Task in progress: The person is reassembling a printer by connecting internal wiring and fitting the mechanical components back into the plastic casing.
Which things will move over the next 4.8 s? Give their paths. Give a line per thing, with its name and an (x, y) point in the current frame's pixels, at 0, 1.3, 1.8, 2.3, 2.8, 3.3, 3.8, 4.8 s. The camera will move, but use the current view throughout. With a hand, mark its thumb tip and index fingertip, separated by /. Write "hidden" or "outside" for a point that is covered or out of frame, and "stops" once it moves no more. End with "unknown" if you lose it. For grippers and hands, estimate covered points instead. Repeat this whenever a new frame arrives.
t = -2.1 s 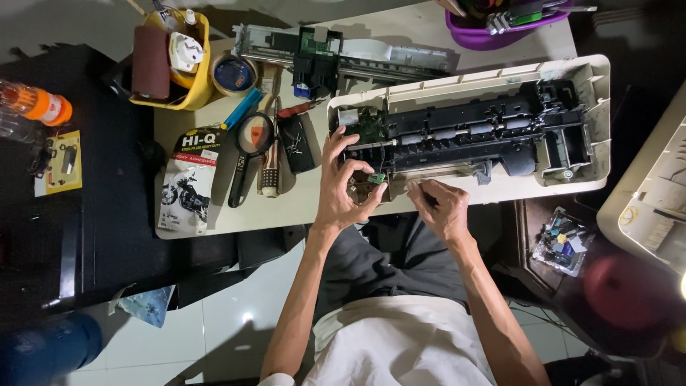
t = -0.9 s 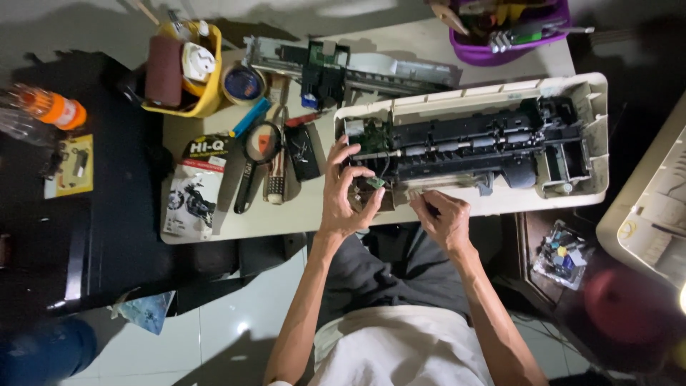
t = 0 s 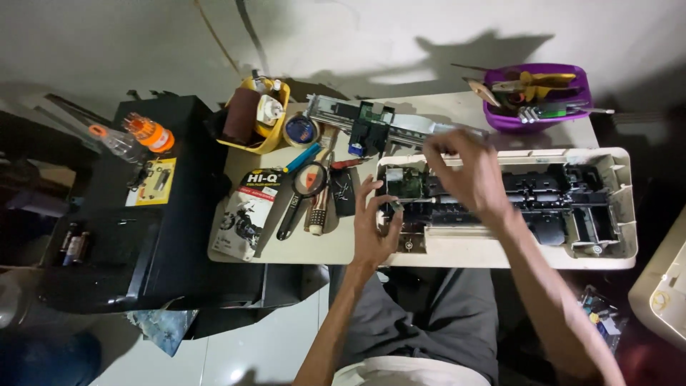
metal printer carriage rail assembly: (392, 128) (394, 121) (392, 112) (388, 114) (392, 122) stops
right hand: (429, 147)/(432, 151) (407, 146)/(409, 110) (406, 139)/(409, 104) (403, 141)/(407, 107) (407, 143)/(411, 109) (411, 147)/(411, 116) (412, 149)/(412, 109) (401, 160)/(406, 158)

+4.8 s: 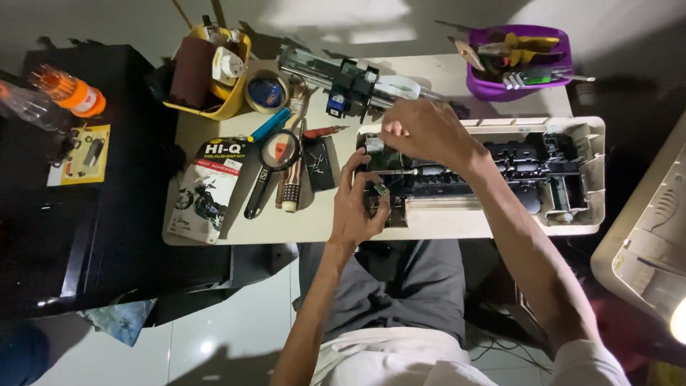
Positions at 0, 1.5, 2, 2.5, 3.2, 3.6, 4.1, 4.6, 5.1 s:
small green circuit board with wire: (381, 190) (381, 188) (381, 184) (379, 186) (379, 188) (380, 198) (389, 209) (390, 215) (367, 197)
left hand: (386, 192)/(381, 183) (386, 193)/(379, 185) (385, 191)/(379, 183) (386, 191)/(379, 182) (385, 191)/(380, 182) (381, 200)/(377, 188) (395, 213)/(387, 205) (395, 219)/(389, 211) (367, 197)/(363, 180)
right hand: (383, 132)/(388, 129) (386, 138)/(400, 149) (397, 138)/(405, 142) (394, 145)/(402, 144) (389, 136)/(397, 138) (394, 134)/(399, 130) (407, 144)/(405, 137) (413, 154)/(407, 148) (414, 150)/(410, 142)

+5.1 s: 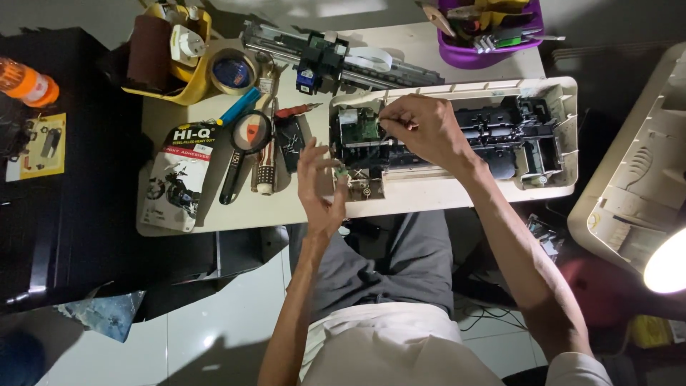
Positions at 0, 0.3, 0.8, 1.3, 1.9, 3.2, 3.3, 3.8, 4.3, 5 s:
small green circuit board with wire: (341, 174) (336, 167) (344, 171) (350, 173) (351, 178) (358, 174) (359, 173) (360, 172) (356, 173) (355, 173)
left hand: (341, 173)/(335, 155) (337, 169)/(333, 160) (346, 171)/(344, 165) (354, 177)/(349, 168) (353, 175)/(358, 181) (357, 178)/(362, 164) stops
right hand: (386, 122)/(381, 114) (387, 122)/(386, 110) (391, 124)/(390, 111) (389, 121)/(389, 108) (384, 124)/(381, 112) (381, 125)/(378, 115) (381, 125)/(378, 116) (380, 127)/(376, 119) (375, 133)/(370, 127) (375, 135)/(369, 126)

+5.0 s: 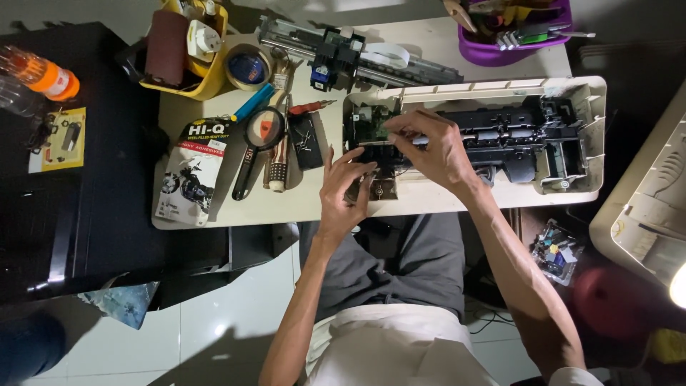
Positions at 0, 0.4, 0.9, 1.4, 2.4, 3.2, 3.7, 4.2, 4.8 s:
left hand: (370, 175)/(378, 163) (367, 174)/(368, 157) (363, 175)/(362, 155) (366, 176)/(362, 156) (367, 174)/(365, 158) (366, 176)/(364, 160) (366, 173)/(363, 156) (368, 175)/(364, 158) (366, 175)/(368, 160)
right hand: (390, 135)/(384, 126) (382, 161)/(375, 157) (375, 178)/(373, 175) (380, 171)/(371, 168) (378, 169)/(369, 165) (503, 215)/(519, 244) unknown

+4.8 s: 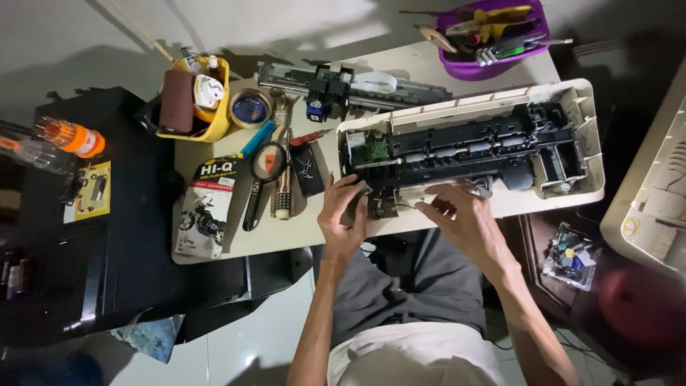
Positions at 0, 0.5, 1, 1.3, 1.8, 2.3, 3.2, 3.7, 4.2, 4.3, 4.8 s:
left hand: (366, 195)/(365, 182) (363, 195)/(364, 182) (364, 200)/(360, 194) (360, 197)/(354, 184) (363, 198)/(358, 183) (366, 198)/(358, 184) (364, 201)/(357, 187) (355, 197)/(354, 183) (364, 200)/(356, 178) (365, 200)/(357, 178) (362, 192)/(354, 171)

